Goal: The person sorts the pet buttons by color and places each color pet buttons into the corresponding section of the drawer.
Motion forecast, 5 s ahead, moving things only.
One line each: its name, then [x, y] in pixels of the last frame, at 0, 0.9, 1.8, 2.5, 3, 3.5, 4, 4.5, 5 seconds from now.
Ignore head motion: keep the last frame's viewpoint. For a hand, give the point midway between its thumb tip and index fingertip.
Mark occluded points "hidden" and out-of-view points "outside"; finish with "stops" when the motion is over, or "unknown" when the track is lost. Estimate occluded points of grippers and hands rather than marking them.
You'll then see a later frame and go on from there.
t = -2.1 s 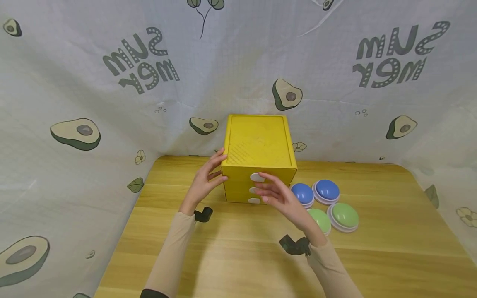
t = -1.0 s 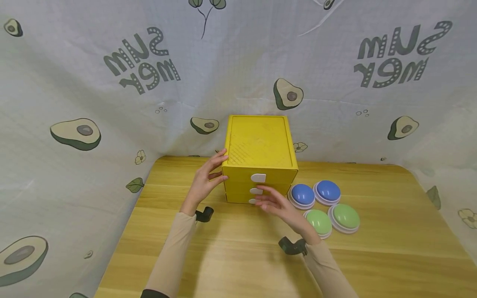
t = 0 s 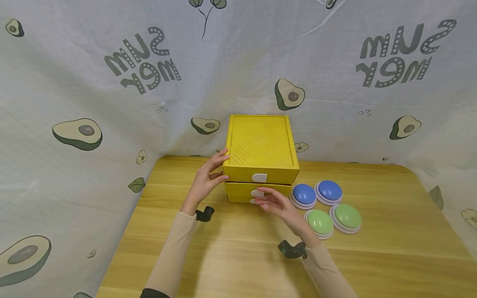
yellow drawer with white tab: [257, 191] [258, 198] [258, 207] [258, 212] stops
right hand: [268, 199] [269, 215] [270, 236] [271, 248] [271, 252] [274, 254] [303, 240] [324, 222] [334, 217]

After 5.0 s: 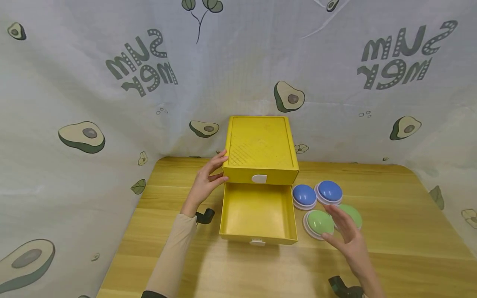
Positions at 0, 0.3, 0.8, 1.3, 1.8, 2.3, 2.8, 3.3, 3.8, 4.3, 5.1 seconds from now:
green pet button: [319, 223] [319, 223] [319, 223] [319, 223] [315, 227] [314, 224] [318, 221] [322, 217] [316, 214] [301, 213] [272, 210]
right hand: [338, 222] [336, 222] [333, 227] [333, 229] [329, 227] [327, 224] [332, 220] [336, 217] [329, 215] [315, 213] [284, 210]

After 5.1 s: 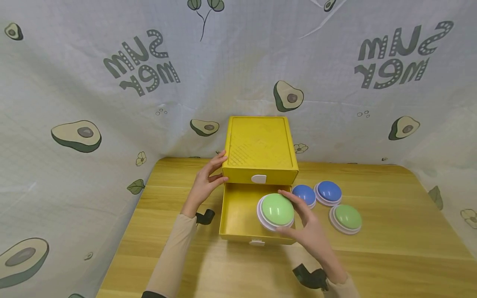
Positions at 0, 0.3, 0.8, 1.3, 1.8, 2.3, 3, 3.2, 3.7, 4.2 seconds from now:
green pet button: [276, 212] [266, 212] [248, 214] [242, 214] [238, 215] [240, 221] stops
right hand: [288, 211] [277, 211] [257, 214] [250, 213] [247, 214] [247, 214] [253, 212] [259, 211] [276, 210] [301, 208]

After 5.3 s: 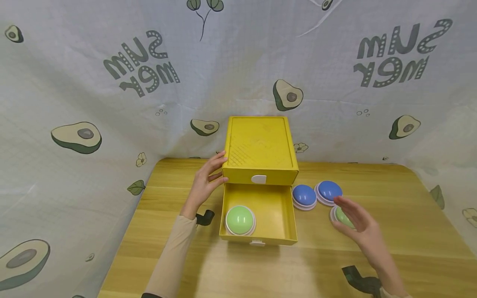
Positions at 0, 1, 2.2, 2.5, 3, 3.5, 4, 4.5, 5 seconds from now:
green pet button: [343, 217] [343, 217] [343, 217] [347, 217] [346, 217] [349, 214] [346, 210] [335, 209] [316, 210]
right hand: [346, 212] [359, 214] [361, 215] [360, 215] [360, 216] [363, 212] [361, 209] [348, 207] [328, 208]

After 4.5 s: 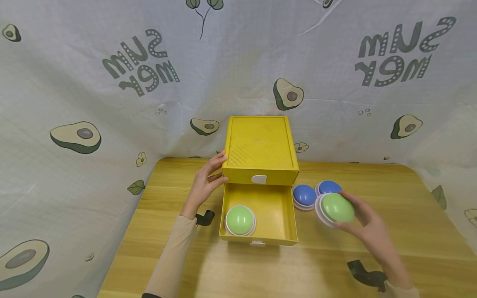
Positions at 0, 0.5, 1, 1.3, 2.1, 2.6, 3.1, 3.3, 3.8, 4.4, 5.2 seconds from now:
green pet button: [335, 209] [316, 210] [295, 212] [285, 213] [275, 214] [274, 216] [272, 223] stops
right hand: [349, 208] [328, 208] [307, 210] [296, 211] [285, 213] [284, 215] [284, 213] [284, 213] [288, 213] [284, 235] [270, 262]

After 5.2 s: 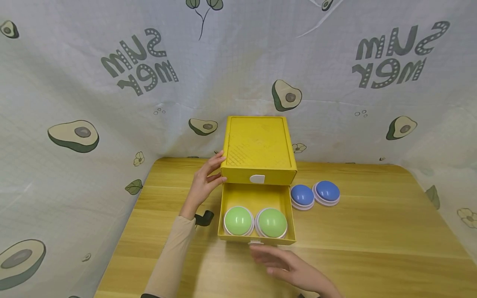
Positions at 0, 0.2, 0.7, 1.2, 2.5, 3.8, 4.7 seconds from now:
yellow drawer with white tab: [256, 214] [256, 214] [255, 214] [256, 213] [256, 202] [255, 191] [255, 190]
right hand: [268, 261] [268, 261] [267, 258] [268, 252] [264, 216] [262, 197] [268, 203]

